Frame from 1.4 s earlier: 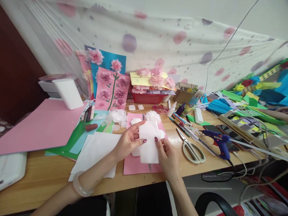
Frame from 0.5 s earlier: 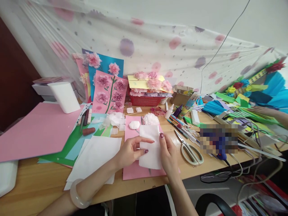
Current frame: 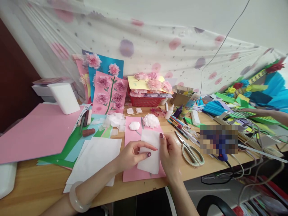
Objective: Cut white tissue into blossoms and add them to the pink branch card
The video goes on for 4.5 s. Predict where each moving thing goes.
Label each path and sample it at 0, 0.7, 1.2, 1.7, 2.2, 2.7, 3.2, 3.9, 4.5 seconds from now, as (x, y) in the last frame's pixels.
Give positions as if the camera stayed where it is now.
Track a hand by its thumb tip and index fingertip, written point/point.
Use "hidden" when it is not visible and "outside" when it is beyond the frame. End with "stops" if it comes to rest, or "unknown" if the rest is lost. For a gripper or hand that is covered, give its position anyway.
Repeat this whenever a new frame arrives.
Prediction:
folded white tissue: (149, 151) (141, 138) (140, 136) (139, 134) (137, 132) (138, 132) (144, 138) (143, 134) (143, 133)
scissors with pale green handles: (188, 149) (188, 149) (186, 148) (181, 154) (169, 169) (168, 167) (172, 171) (171, 167) (170, 169)
left hand: (150, 155)/(156, 151) (143, 140)/(143, 127) (140, 138)/(141, 128) (137, 138)/(137, 125) (136, 135)/(134, 120) (137, 136)/(135, 121) (145, 145)/(144, 128) (145, 143)/(138, 118) (144, 142)/(136, 117)
right hand: (162, 137)/(159, 141) (153, 145)/(151, 149) (188, 153)/(191, 150) unknown

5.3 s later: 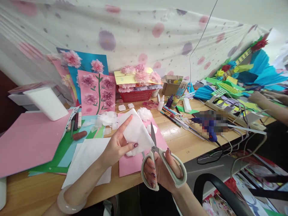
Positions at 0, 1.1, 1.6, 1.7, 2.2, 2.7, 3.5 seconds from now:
scissors with pale green handles: (158, 155) (158, 154) (158, 154) (158, 153) (153, 156) (155, 154) (154, 149)
left hand: (137, 143)/(131, 117) (141, 148)/(138, 123) (139, 143)/(136, 122) (135, 137)/(135, 122) (124, 126)/(119, 115) (130, 131)/(126, 128) (136, 137)/(134, 128)
right hand: (166, 147)/(154, 168) (166, 144)/(153, 166) (164, 143)/(153, 164) (162, 144)/(154, 165) (158, 149)/(149, 168) (159, 148)/(150, 167) (159, 143)/(148, 162)

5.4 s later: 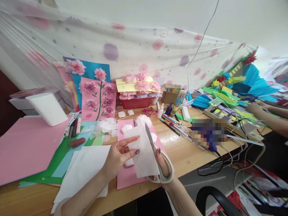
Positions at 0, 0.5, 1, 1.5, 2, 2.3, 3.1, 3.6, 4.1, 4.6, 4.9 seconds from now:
folded white tissue: (142, 151) (137, 141) (140, 148) (138, 158) (142, 154) (143, 154) (144, 141) (143, 139) (139, 137) (141, 141) (140, 140)
scissors with pale green handles: (156, 155) (184, 147) stops
left hand: (138, 150)/(137, 137) (135, 145)/(134, 136) (137, 148)/(139, 140) (134, 150)/(139, 147) (132, 160)/(141, 162) (132, 158)/(142, 164) (138, 149)/(137, 142) (138, 144)/(139, 148) (132, 140)/(121, 140) (132, 146)/(134, 134) (133, 146)/(130, 131)
right hand: (157, 145)/(141, 160) (186, 150)/(187, 148) (143, 153)/(136, 151) (142, 150)/(138, 151) (147, 149)/(140, 140) (152, 148)/(141, 140) (146, 145)/(151, 128) (143, 143)/(153, 129) (144, 143)/(151, 130) (142, 145)/(142, 134) (141, 144)/(142, 135)

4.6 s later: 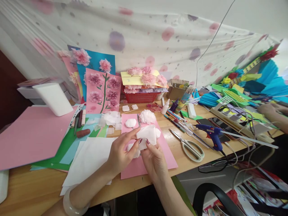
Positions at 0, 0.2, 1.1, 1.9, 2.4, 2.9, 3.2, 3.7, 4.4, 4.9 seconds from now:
folded white tissue: (147, 136) (145, 135) (143, 135) (135, 128) (134, 127) (133, 127) (132, 126) (136, 127) (141, 131) (140, 130)
scissors with pale green handles: (187, 146) (187, 146) (187, 146) (187, 146) (186, 144) (194, 146) (167, 160) (160, 159) (162, 155) (158, 155)
left hand: (136, 140)/(139, 128) (138, 140)/(135, 125) (137, 138)/(144, 137) (132, 134)/(133, 130) (132, 133)/(131, 126) (129, 133)/(130, 126) (130, 132)/(129, 125) (133, 134)/(132, 128) (140, 140)/(138, 133) (139, 138)/(137, 132)

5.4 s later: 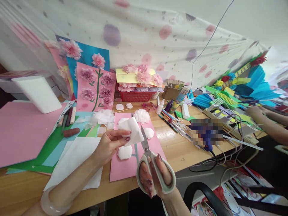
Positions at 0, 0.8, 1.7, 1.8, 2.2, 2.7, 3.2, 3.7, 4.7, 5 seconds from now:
folded white tissue: (131, 131) (136, 136) (135, 136) (135, 136) (140, 142) (141, 145) (138, 142) (146, 146) (146, 142) (148, 141)
scissors with pale green handles: (150, 160) (150, 153) (175, 143) stops
left hand: (130, 140)/(128, 133) (134, 144)/(133, 136) (132, 143)/(133, 135) (132, 143)/(134, 137) (132, 148)/(141, 148) (134, 149)/(141, 149) (135, 143)/(128, 136) (138, 149)/(145, 138) (137, 142)/(142, 133) (137, 141)/(136, 127)
right hand: (155, 153)/(145, 171) (156, 146)/(141, 161) (178, 144)/(179, 143) (176, 141)/(177, 140) (146, 145)/(146, 140) (152, 140)/(148, 141) (142, 145)/(140, 144) (145, 149)/(143, 147) (146, 146)/(144, 145) (147, 146)/(145, 144)

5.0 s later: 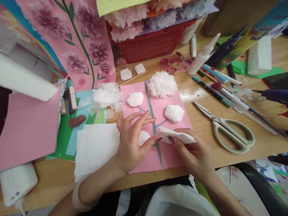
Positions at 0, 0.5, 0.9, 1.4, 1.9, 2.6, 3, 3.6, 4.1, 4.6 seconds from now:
folded white tissue: (175, 136) (173, 139) (172, 139) (171, 140) (173, 140) (175, 143) (175, 142) (173, 138) (168, 140) (163, 146)
left hand: (156, 135)/(154, 115) (154, 134)/(160, 131) (165, 151)/(171, 133) (158, 150)/(155, 116) (157, 150)/(159, 120) (154, 145)/(164, 121) (151, 142)/(164, 125) (154, 132)/(158, 133) (153, 133)/(154, 130) (155, 146)/(155, 144)
right hand: (173, 139)/(169, 137) (174, 140)/(168, 135) (174, 142)/(163, 133) (172, 142)/(163, 134) (171, 141)/(162, 133) (169, 141)/(163, 132) (171, 140)/(163, 131) (172, 141)/(163, 137) (177, 141)/(184, 156) (170, 148)/(163, 142)

